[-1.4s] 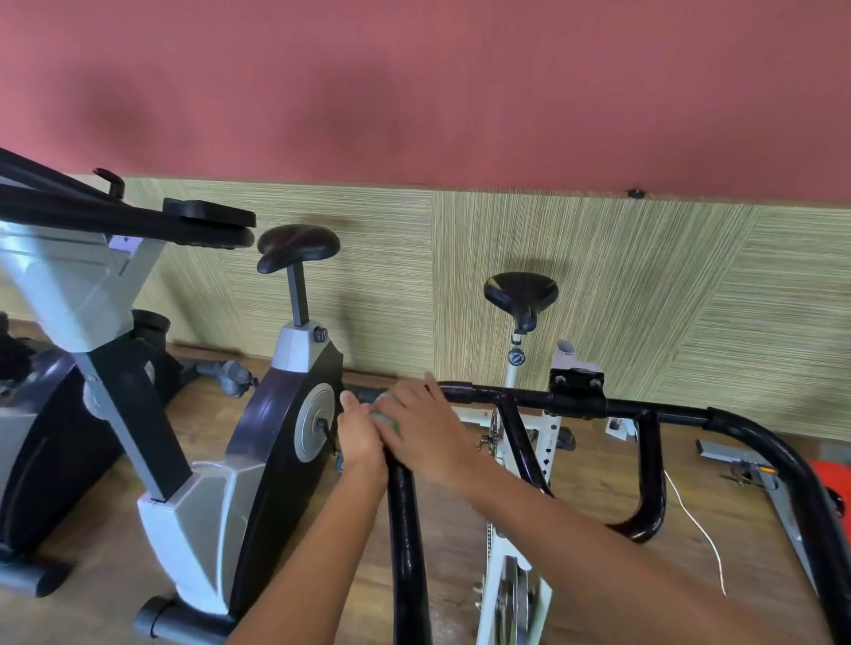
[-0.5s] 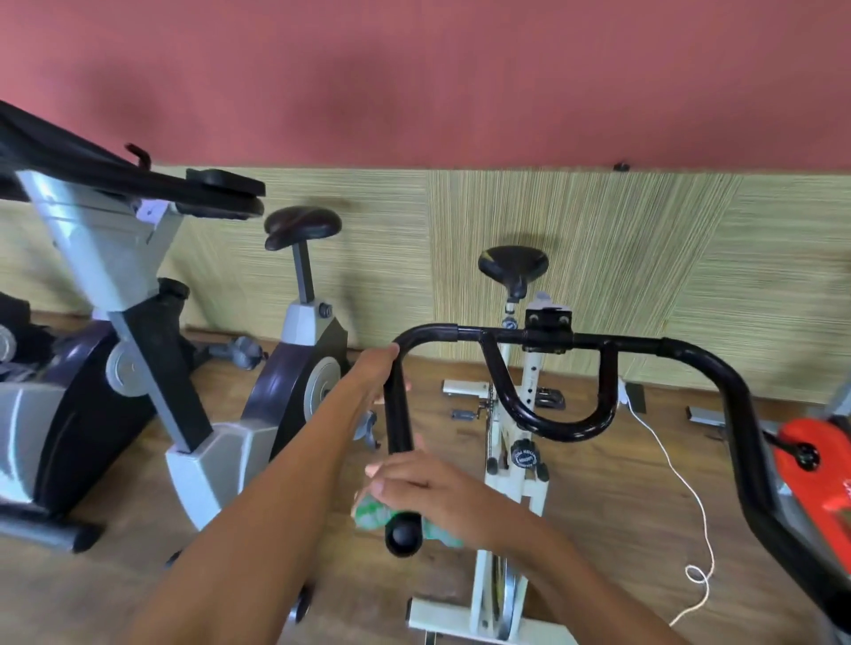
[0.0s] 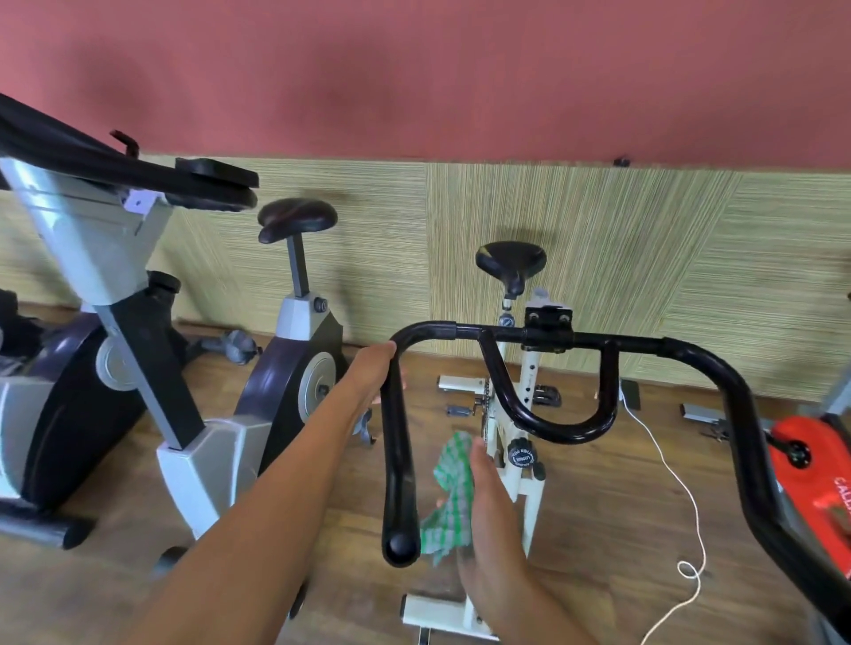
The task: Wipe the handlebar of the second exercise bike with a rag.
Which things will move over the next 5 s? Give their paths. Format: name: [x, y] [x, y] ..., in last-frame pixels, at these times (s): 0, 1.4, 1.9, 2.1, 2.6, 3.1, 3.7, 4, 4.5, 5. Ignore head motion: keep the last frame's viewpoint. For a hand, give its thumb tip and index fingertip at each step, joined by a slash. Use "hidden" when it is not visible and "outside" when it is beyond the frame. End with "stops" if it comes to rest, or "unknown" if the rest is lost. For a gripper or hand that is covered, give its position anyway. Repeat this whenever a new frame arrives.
green checkered rag: [449, 499] [425, 404] [457, 359] [461, 383] [489, 402] [453, 377] [434, 356] [427, 343] [410, 343] [422, 516]
left hand: [390, 349]/[401, 361] [389, 336]/[399, 351] [470, 321]/[484, 335] [465, 357]/[467, 371] [497, 334]/[518, 382] [466, 303]/[476, 343] [388, 340]/[407, 328] [384, 341]/[402, 325] [391, 331]/[406, 330] [390, 332]/[401, 330]
right hand: [455, 445]/[437, 443] [398, 376]/[409, 374] [468, 324]/[466, 343] [538, 333]/[530, 350] [551, 349]/[544, 367] [465, 320]/[457, 325] [474, 313]/[459, 339] [427, 318]/[425, 345] [408, 316]/[419, 336] [390, 428]/[384, 506]

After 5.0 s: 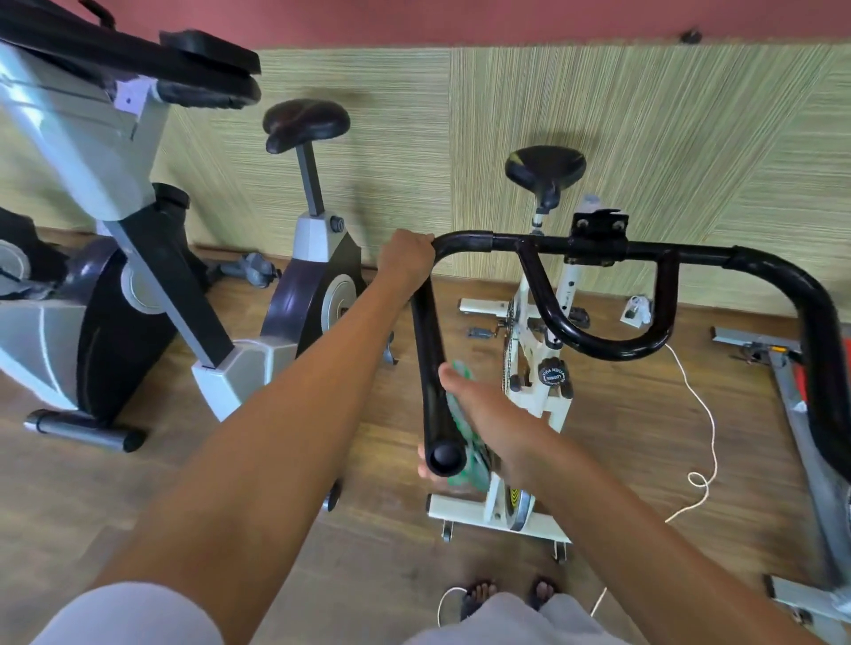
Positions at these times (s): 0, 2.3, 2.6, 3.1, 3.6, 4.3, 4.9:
green checkered rag: [465, 432] [751, 271] [774, 286] [788, 397] [832, 475] [774, 326] [748, 294]
left hand: [421, 243]/[433, 242] [731, 246]/[718, 275] [782, 245]/[800, 286] [840, 358]/[810, 400] outside [768, 284]/[846, 303] [742, 273]/[785, 265]
right hand: [431, 343]/[424, 421] outside/[800, 282] outside/[799, 281] [796, 291]/[789, 289] [797, 297]/[805, 265] [815, 268]/[807, 285] [813, 275]/[800, 270]

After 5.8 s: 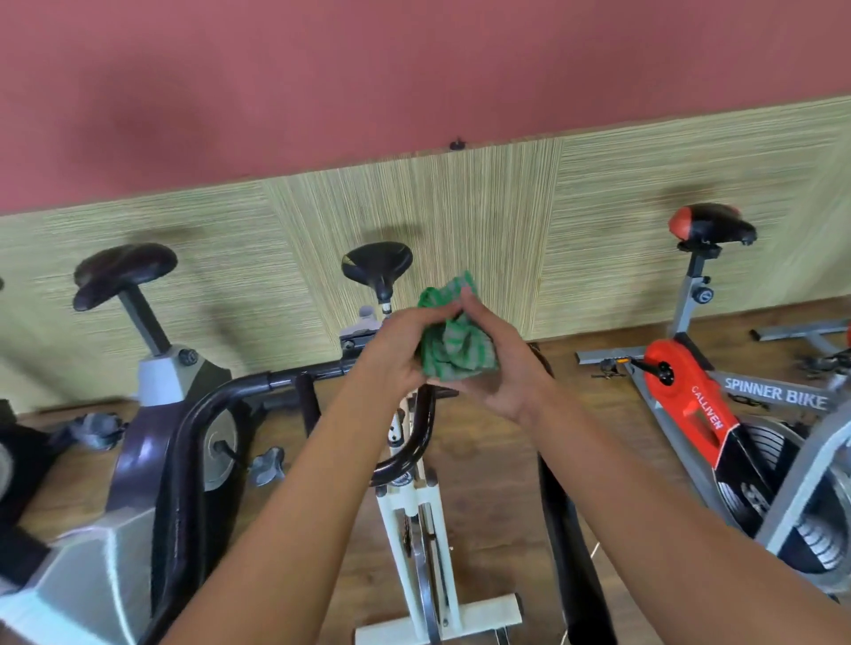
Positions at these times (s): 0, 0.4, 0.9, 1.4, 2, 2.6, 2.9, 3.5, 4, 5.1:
green checkered rag: [455, 332] [464, 385] [429, 416] [417, 453] [283, 390] [315, 447] [291, 419] [295, 386] [263, 381] [312, 424]
left hand: [463, 312]/[471, 316] [349, 334]/[337, 330] [279, 365]/[269, 374] [282, 366]/[268, 375] [241, 376]/[230, 391] [240, 375]/[234, 386] [240, 375]/[234, 384] [214, 376]/[225, 392] [152, 381]/[196, 391] [190, 401]/[205, 405]
right hand: [459, 294]/[418, 310] [465, 339]/[465, 353] [436, 368]/[409, 400] [436, 398]/[406, 421] [270, 405]/[278, 363] [320, 488]/[305, 422] [311, 456]/[281, 396] [307, 418]/[281, 356] [213, 389]/[236, 371] [299, 379]/[301, 400]

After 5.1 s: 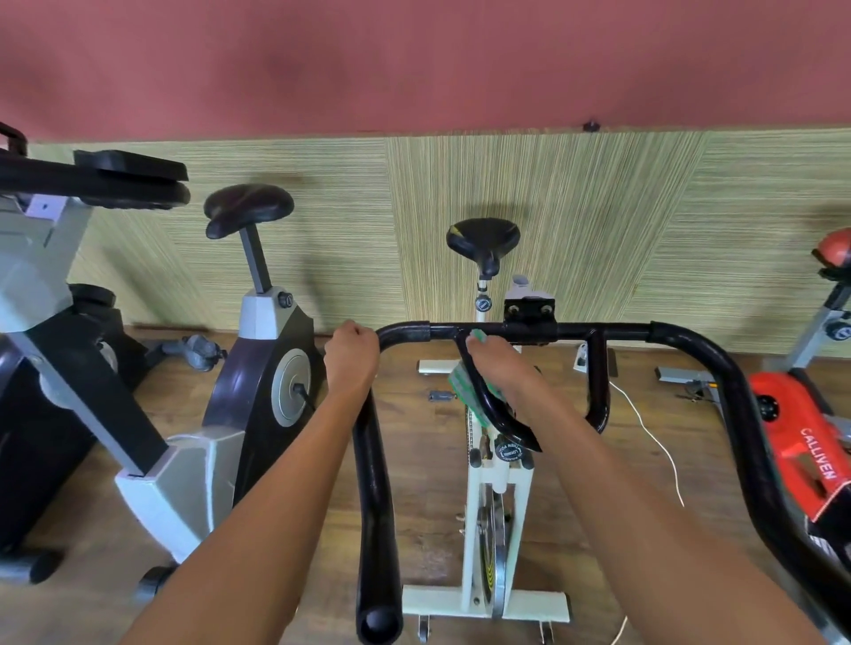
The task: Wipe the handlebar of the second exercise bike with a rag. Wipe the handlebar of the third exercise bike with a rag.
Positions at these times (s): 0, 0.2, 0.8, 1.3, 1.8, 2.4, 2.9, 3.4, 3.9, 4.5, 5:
green checkered rag: [473, 382] [490, 408] [534, 386] [580, 364] [828, 348] outside outside outside outside outside outside
left hand: [361, 336]/[373, 343] [362, 335]/[373, 341] [362, 328]/[374, 339] [421, 300]/[422, 299] [832, 341]/[828, 324] outside outside outside outside outside outside
right hand: [470, 335]/[461, 356] [480, 364]/[473, 385] [520, 409]/[533, 430] [596, 303]/[576, 341] outside/[802, 307] outside outside outside outside outside outside

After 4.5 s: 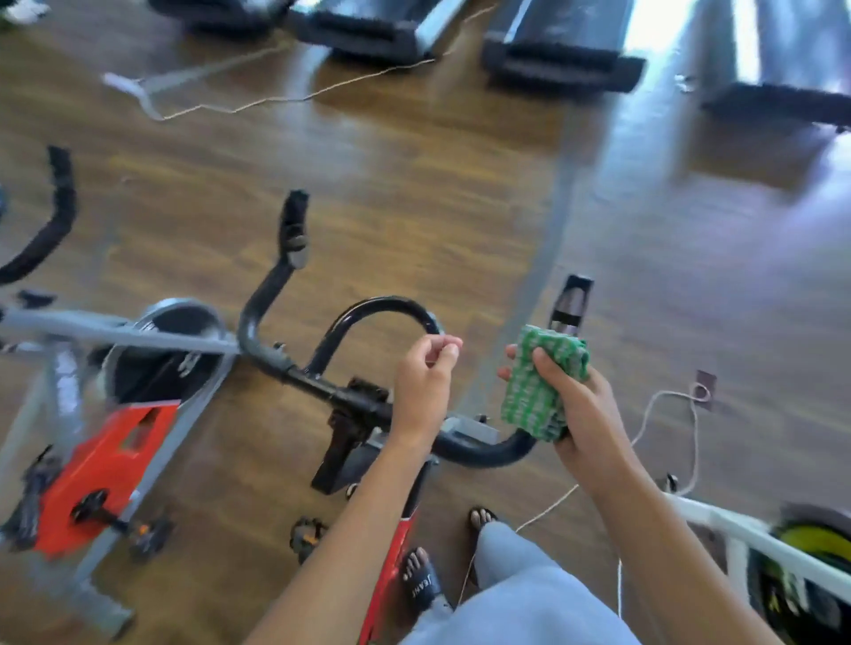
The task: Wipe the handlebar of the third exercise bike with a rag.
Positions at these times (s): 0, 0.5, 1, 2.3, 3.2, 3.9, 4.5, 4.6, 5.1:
green checkered rag: [543, 382] [603, 280] [590, 333] [535, 462] [581, 350] [532, 292] [560, 299] [576, 281] [588, 276]
left hand: [451, 344]/[463, 343] [574, 293]/[586, 283] [572, 293]/[580, 289] [571, 296]/[581, 298] [568, 294]/[572, 291] [555, 260]/[554, 289] [563, 265]/[567, 296] [579, 246]/[578, 279] [586, 249]/[595, 285]
right hand: [535, 355]/[525, 346] [602, 260]/[584, 267] [583, 316]/[570, 318] [577, 405]/[536, 419] [552, 365]/[576, 333] [609, 296]/[611, 283] [598, 285]/[609, 264] [597, 288]/[624, 270] [595, 288]/[603, 285]

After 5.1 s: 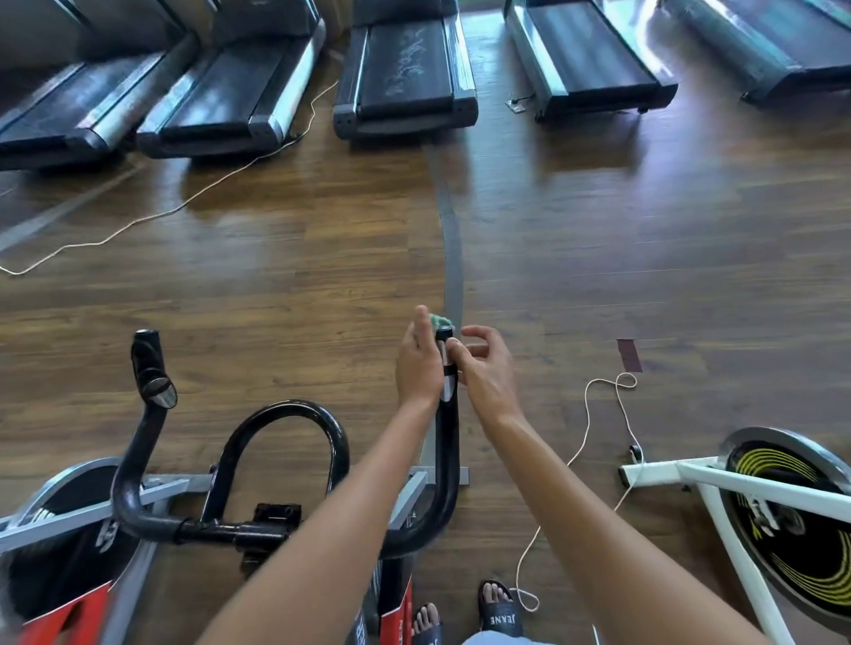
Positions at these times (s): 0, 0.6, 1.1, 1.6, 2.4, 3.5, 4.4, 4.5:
green checkered rag: [439, 327] [438, 410] [437, 481] [410, 522] [435, 477] [438, 342] [400, 532] [387, 534]
left hand: [424, 306]/[451, 331] [436, 400]/[455, 421] [456, 478]/[442, 493] [427, 534]/[392, 527] [472, 463]/[431, 466] [456, 336]/[413, 340] [421, 563]/[406, 508] [406, 561]/[395, 507]
right hand: [448, 336]/[456, 330] [423, 322]/[429, 333] [424, 322]/[434, 339] [419, 324]/[432, 342] [449, 323]/[430, 354] [454, 316]/[435, 344] stops

